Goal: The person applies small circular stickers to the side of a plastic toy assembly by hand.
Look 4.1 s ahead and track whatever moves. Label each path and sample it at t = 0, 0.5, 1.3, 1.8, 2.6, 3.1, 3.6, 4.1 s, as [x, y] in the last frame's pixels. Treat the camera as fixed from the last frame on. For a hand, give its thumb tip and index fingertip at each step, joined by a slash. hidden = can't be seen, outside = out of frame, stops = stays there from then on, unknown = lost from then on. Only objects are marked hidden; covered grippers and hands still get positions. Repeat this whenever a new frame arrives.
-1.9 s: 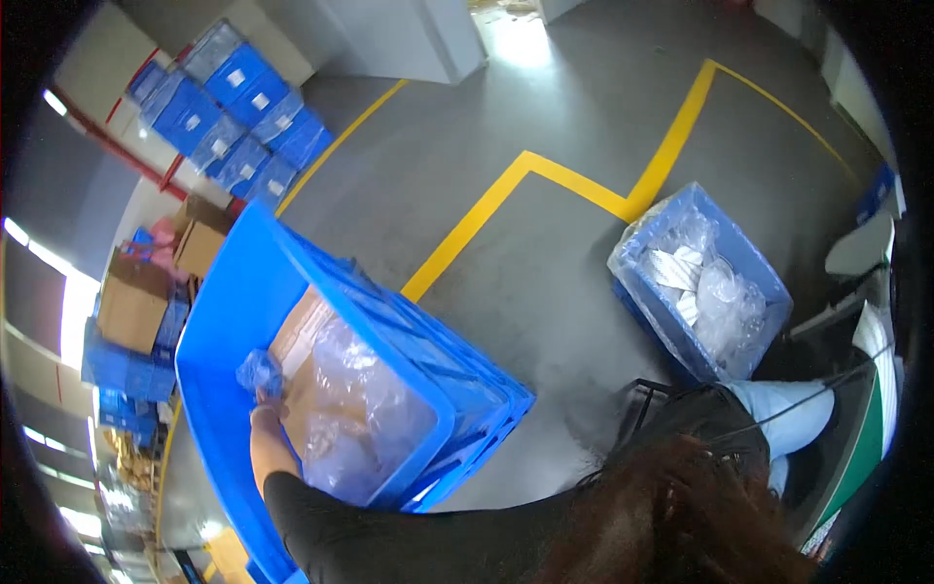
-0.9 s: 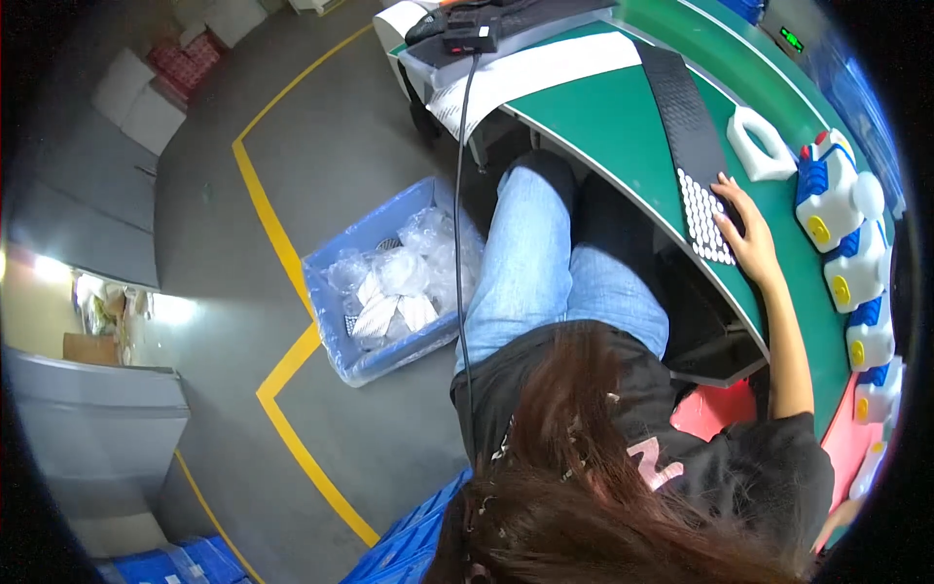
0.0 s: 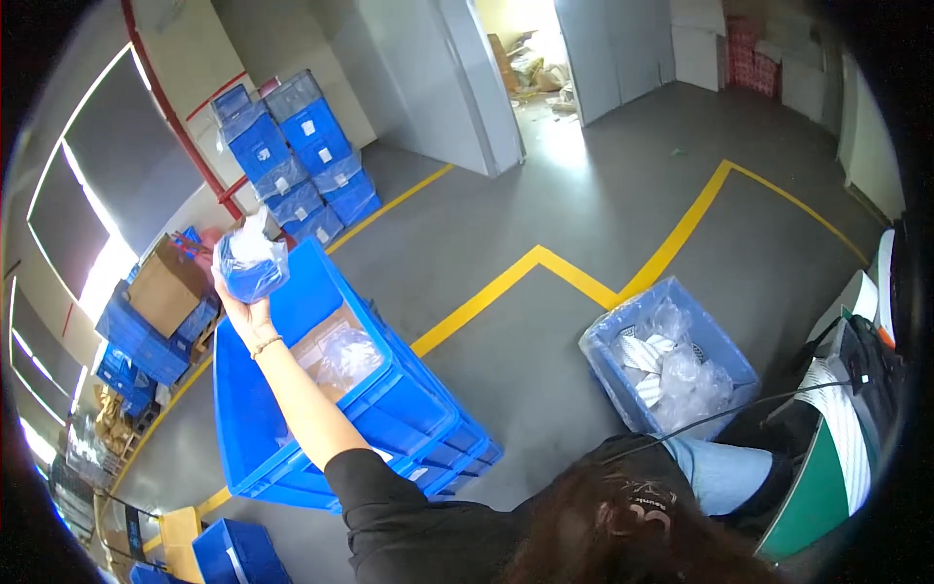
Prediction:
clear plastic bag: [251, 260] [756, 281] hidden [849, 484] stops
bunch of blue plastic strips: [252, 272] [754, 279] hidden [847, 486] stops
left hand: [213, 270]/[224, 249] [757, 244]/[790, 226] unknown

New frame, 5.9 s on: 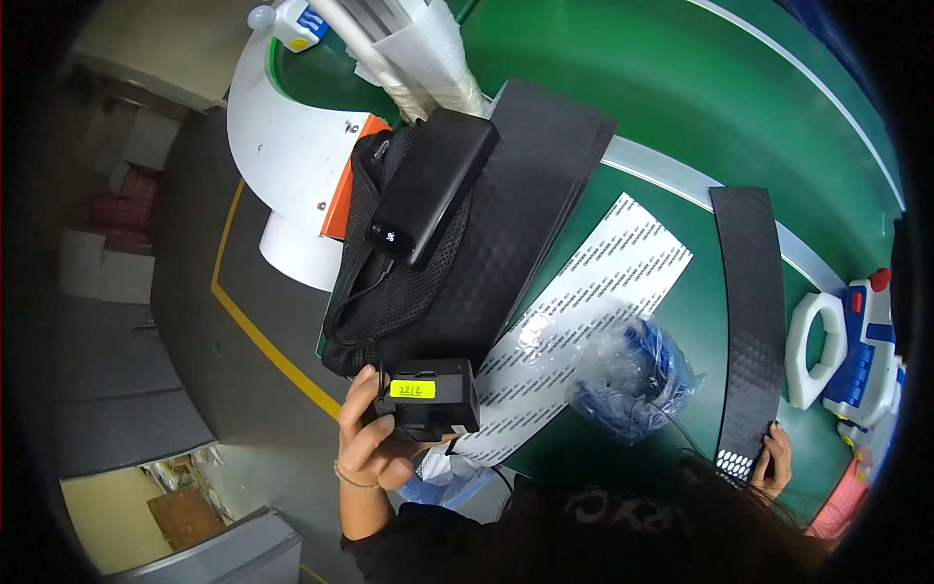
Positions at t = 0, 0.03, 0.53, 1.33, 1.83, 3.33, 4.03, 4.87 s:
clear plastic bag: [632, 380] [632, 380] [632, 380] [632, 380] [632, 380] [599, 366] [540, 324] outside
bunch of blue plastic strips: [635, 380] [635, 380] [635, 380] [635, 380] [635, 380] [611, 344] [522, 341] [567, 339]
small black box with cable: [428, 399] [427, 400] [429, 395] [413, 345] [401, 353] stops
left hand: [457, 428]/[407, 434] [458, 427]/[405, 439] [457, 424]/[416, 445] [438, 389]/[377, 286] [403, 408]/[349, 345] [523, 370]/[517, 326] [451, 323]/[488, 276] [694, 478]/[610, 563]
right hand: [768, 451]/[766, 442] [768, 451]/[766, 443] [768, 448]/[767, 440] [766, 448]/[765, 440] [762, 445]/[761, 437] [655, 344]/[660, 315] [517, 172]/[531, 226] unknown

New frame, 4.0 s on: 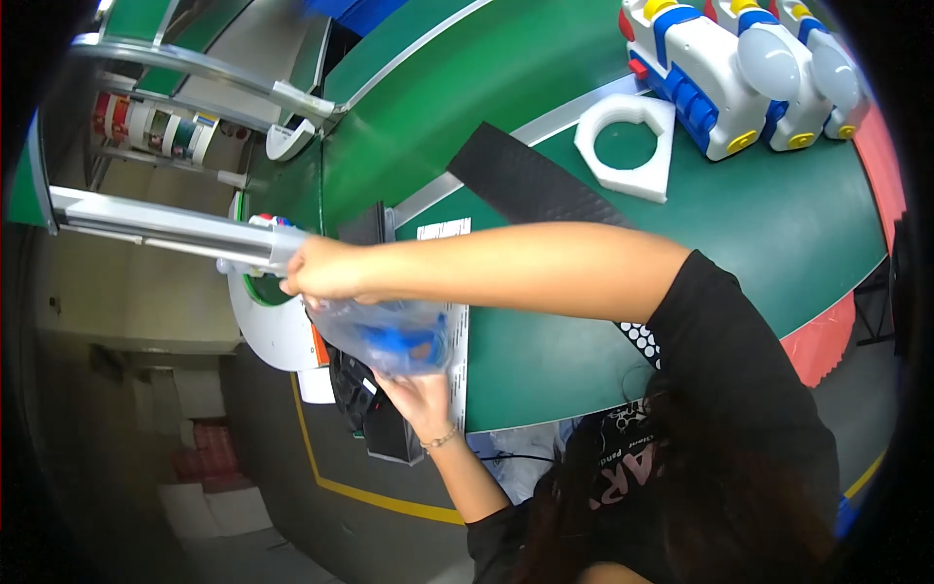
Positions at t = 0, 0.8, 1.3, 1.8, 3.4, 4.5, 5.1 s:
clear plastic bag: [382, 328] [351, 387] [452, 489] [500, 494] hidden hidden hidden
bunch of blue plastic strips: [400, 345] [421, 326] [435, 315] stops
black sheet of round stickers: [547, 197] [547, 197] [547, 197] [547, 197] [547, 197] [579, 236] [519, 279]
white foam ring: [626, 145] [626, 145] [626, 145] [626, 145] [626, 145] [625, 143] [615, 264]
left hand: [371, 361]/[385, 328] [458, 339]/[331, 380] [460, 466]/[433, 480] [512, 496]/[503, 496] [461, 489]/[458, 491] [628, 323]/[611, 264] [567, 341]/[551, 308]
right hand: [280, 288]/[293, 297] [261, 387]/[340, 370] [437, 481]/[413, 458] [439, 424]/[401, 429] [441, 445]/[408, 445] [645, 204]/[642, 167] [443, 208]/[425, 143]

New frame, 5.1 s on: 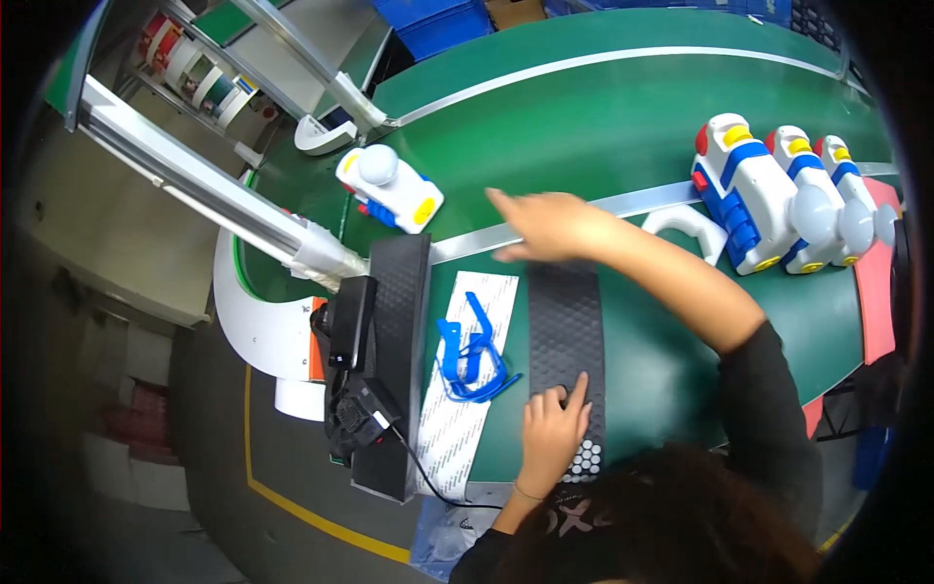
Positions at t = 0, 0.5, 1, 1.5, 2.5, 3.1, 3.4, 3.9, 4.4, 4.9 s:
black sheet of round stickers: [565, 343] [557, 360] [557, 360] [557, 360] [557, 360] [564, 366] [576, 373] [582, 387] [581, 374] [579, 374]
white and blue plastic toy: [391, 190] [397, 193] [498, 185] [599, 231] [641, 268] [644, 278] stops
left hand: [586, 405]/[580, 374] [559, 410]/[554, 384] [552, 404]/[541, 376] [678, 318]/[676, 289] [531, 427]/[521, 417] [552, 427]/[536, 423] [573, 436]/[564, 417] [601, 454]/[597, 445] [607, 442]/[604, 440] [599, 444]/[598, 444]
right hand: [505, 259]/[503, 190] [407, 209]/[432, 162] [577, 159]/[581, 131] [739, 269]/[726, 191] [708, 215]/[709, 224] [734, 242]/[734, 235] [631, 403]/[637, 391] [631, 411]/[654, 409] [612, 446]/[606, 428] [602, 449]/[603, 437]

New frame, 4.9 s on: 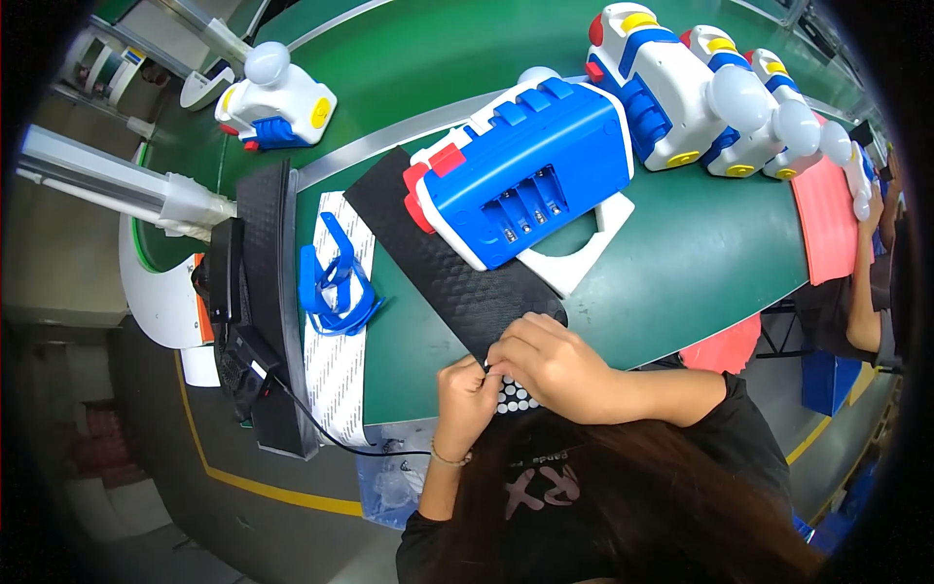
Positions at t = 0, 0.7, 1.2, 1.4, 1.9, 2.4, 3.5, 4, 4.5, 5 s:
black sheet of round stickers: [464, 288] [480, 303] stops
white and blue plastic toy: [276, 105] [276, 105] [276, 105] [276, 105] [276, 105] [276, 105] [434, 37] [416, 27] [235, 149] [222, 239]
small round black sticker: hidden hidden hidden hidden [628, 134] [606, 135] stops
left hand: [500, 366]/[499, 367] [490, 236]/[414, 160] [479, 233]/[430, 166] [480, 236]/[431, 164] [480, 243]/[425, 167] [471, 245]/[409, 176] [424, 48]/outside [426, 19]/outside [254, 103]/[210, 88] [224, 194]/[184, 192]
right hand: [500, 372]/[497, 359] [475, 222]/[493, 183] [470, 227]/[485, 208] [468, 225]/[498, 197] [633, 137]/[634, 126] [612, 145]/[615, 134] [578, 182]/[595, 129] [608, 175]/[616, 126] [621, 162]/[618, 112] [615, 164]/[615, 119]

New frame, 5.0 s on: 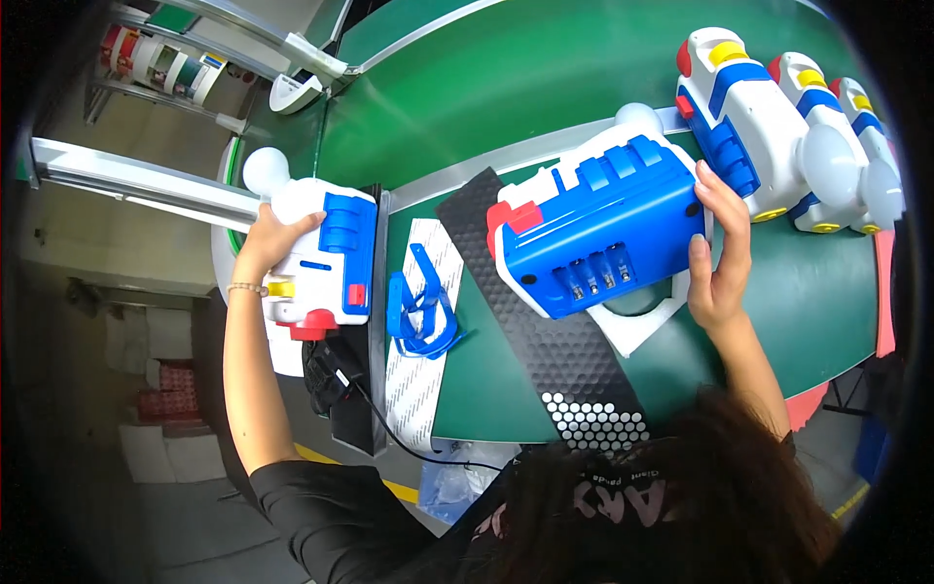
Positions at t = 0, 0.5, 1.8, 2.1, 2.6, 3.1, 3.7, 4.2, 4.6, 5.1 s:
black sheet of round stickers: [543, 336] [543, 336] [557, 366] [553, 365] [557, 372] stops
small round black sticker: hidden hidden hidden [582, 406] [601, 385] [563, 321] stops
small round black sticker: hidden hidden hidden hidden hidden hidden hidden [596, 382] [616, 385] [699, 248]
left hand: [318, 217]/[278, 208] [326, 229]/[271, 217] [588, 411]/[586, 404] [582, 405]/[581, 408] [540, 408]/[529, 421] [556, 330]/[496, 252] [529, 331]/[497, 256] [602, 390]/[595, 379] [613, 390]/[613, 386] [577, 311]/[457, 253]
right hand: [694, 233]/[698, 186] [692, 228]/[700, 178] [599, 391]/[591, 375] [589, 407]/[585, 390] [607, 384]/[610, 377] [572, 320]/[588, 301] [569, 317]/[594, 307] [607, 383]/[600, 373] [626, 387]/[627, 378] [703, 254]/[707, 244]

